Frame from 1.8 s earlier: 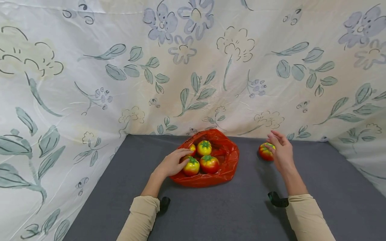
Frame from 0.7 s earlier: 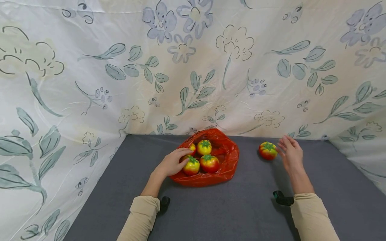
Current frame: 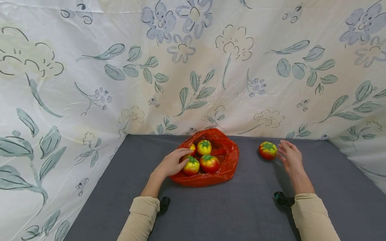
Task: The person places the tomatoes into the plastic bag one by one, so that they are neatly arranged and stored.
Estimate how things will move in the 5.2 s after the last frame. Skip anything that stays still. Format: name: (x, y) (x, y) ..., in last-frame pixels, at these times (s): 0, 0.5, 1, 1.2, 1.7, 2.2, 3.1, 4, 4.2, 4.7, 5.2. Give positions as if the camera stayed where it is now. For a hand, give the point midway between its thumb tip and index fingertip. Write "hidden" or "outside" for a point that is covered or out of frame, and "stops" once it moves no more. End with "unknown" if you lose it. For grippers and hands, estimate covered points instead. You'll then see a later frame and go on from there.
right hand: (284, 139) (284, 140) (282, 141) (280, 142) (278, 143) (275, 146) (273, 146) stops

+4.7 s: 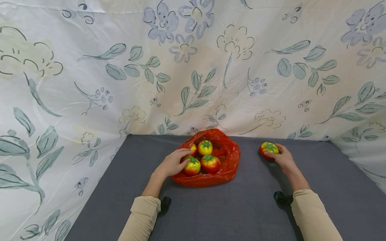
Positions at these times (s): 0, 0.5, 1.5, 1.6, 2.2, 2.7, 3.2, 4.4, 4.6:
red and yellow tomato: (269, 151) (269, 151) (269, 146) (269, 145) (266, 142) (263, 140) (258, 139) (251, 134) (249, 133)
right hand: (274, 148) (274, 148) (274, 142) (274, 142) (270, 139) (267, 138) (263, 136) (256, 131) (254, 130)

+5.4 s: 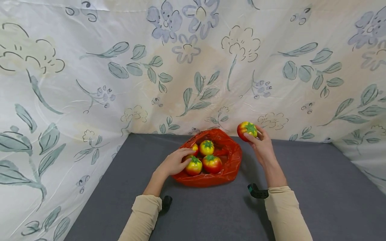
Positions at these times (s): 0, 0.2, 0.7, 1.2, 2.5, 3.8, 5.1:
red and yellow tomato: (247, 131) (245, 132) (246, 133) (244, 132) (235, 135) (225, 143) (222, 149)
right hand: (253, 129) (251, 129) (252, 130) (250, 130) (241, 133) (229, 140) (224, 147)

